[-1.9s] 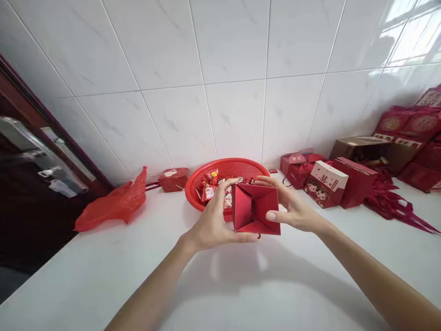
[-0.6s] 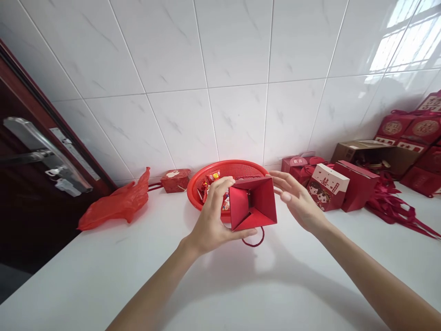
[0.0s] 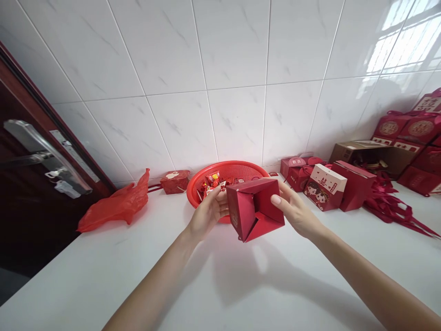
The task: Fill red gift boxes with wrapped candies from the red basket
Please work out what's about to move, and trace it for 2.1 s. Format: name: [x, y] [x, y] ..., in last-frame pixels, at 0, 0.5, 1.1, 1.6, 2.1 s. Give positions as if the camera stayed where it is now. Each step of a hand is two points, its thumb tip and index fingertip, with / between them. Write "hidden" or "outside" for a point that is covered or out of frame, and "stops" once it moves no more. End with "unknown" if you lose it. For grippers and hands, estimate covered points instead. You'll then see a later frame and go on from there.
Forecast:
left hand: [223, 184]/[241, 195] [230, 194]/[232, 196] [233, 190]/[228, 215] [208, 196]/[216, 201] [206, 205]/[212, 205]
right hand: [270, 193]/[257, 180] [268, 190]/[260, 183] [256, 216]/[275, 166] [257, 233]/[287, 160] [259, 237]/[286, 161]

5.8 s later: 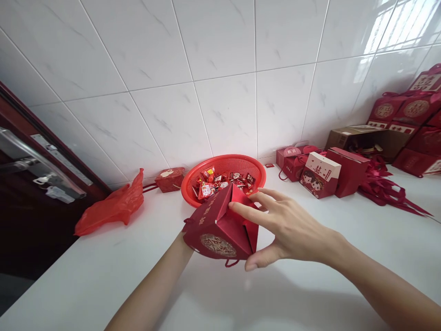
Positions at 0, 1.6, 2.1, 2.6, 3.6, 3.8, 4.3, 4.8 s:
red gift box with cord handles: [223, 224] [218, 228] [219, 226] [228, 235] [240, 249] [239, 256] [236, 252] [228, 245]
right hand: [242, 275]/[229, 208] [237, 266]/[228, 207] [234, 267]/[237, 180] [254, 235]/[240, 179] [246, 261]/[243, 226] [245, 279]/[237, 228] [246, 261]/[232, 214] [241, 190]/[239, 192]

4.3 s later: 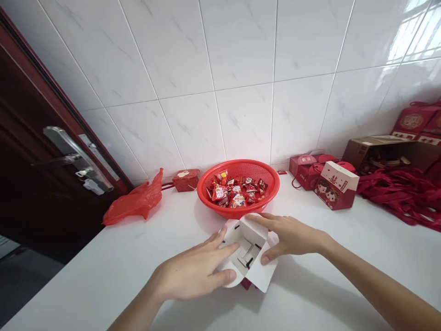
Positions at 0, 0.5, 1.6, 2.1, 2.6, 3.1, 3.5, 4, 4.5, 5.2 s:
red gift box with cord handles: [248, 255] [240, 247] stops
red and white candy packet: hidden hidden hidden hidden [246, 169] [268, 163] [267, 164] [265, 164] stops
left hand: [236, 272]/[241, 241] [234, 200]/[240, 192] [242, 185]/[243, 183] [235, 201]/[240, 188] [251, 173]/[250, 168] [258, 179]/[260, 180] [235, 192]/[240, 188] [231, 215]/[232, 205] [244, 181]/[239, 186] [247, 167]/[246, 165]
right hand: [260, 264]/[245, 216] [257, 193]/[254, 194] [250, 176]/[250, 173] [250, 177]/[251, 173] [247, 170]/[249, 170] [268, 160]/[269, 161] [263, 164]/[268, 163] [261, 167]/[264, 163] stops

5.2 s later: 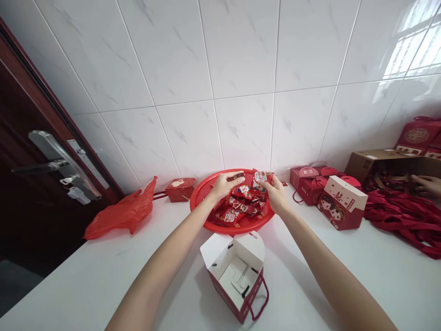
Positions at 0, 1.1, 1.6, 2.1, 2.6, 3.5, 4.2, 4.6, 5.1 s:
red and white candy packet: [262, 179] [266, 178] [268, 177] [266, 176] [267, 175] [260, 180] [244, 194] [247, 193] [255, 191]
small dark red wrapped candy: [235, 177] [257, 181] [258, 180] [257, 181] [257, 181] [250, 185] [235, 198] [237, 198] [238, 201]
long red wrapped candy: hidden hidden hidden hidden hidden [242, 197] [226, 208] [228, 209] [230, 216]
left hand: [246, 180]/[245, 177] [248, 224]/[258, 218] [249, 208]/[259, 207] [259, 214]/[259, 215] [249, 212]/[255, 212] [240, 203]/[228, 193] [241, 216]/[235, 203] [238, 216]/[235, 208] [237, 217]/[236, 210]
right hand: [260, 180]/[261, 176] [260, 179]/[265, 175] [260, 178]/[264, 175] [259, 179]/[263, 176] [258, 180]/[261, 177] [250, 186]/[253, 179] [232, 200]/[236, 192] [235, 202]/[236, 192] [242, 199]/[243, 192]

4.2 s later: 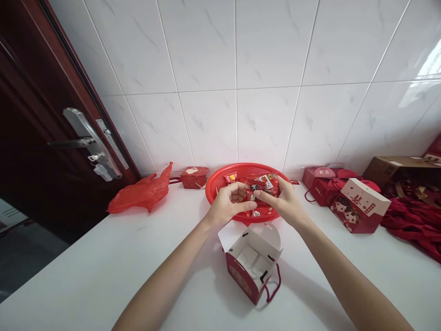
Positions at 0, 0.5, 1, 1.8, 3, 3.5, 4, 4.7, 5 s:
red gift box with cord handles: [251, 263] [251, 263] [251, 263] hidden [249, 267] [248, 267] [257, 281] [261, 273] [262, 270]
red and white candy packet: [266, 185] [270, 184] [280, 182] [263, 206] [248, 260] [248, 260] [248, 260] hidden hidden
long red wrapped candy: [248, 196] [253, 196] [256, 202] [254, 261] hidden hidden hidden hidden hidden
right hand: [253, 190]/[255, 183] [257, 192]/[257, 182] [266, 189]/[264, 183] [251, 219]/[263, 215] [262, 239]/[245, 240] [254, 269]/[238, 258] [276, 257]/[276, 237] [273, 268]/[277, 268] [293, 263]/[293, 265]

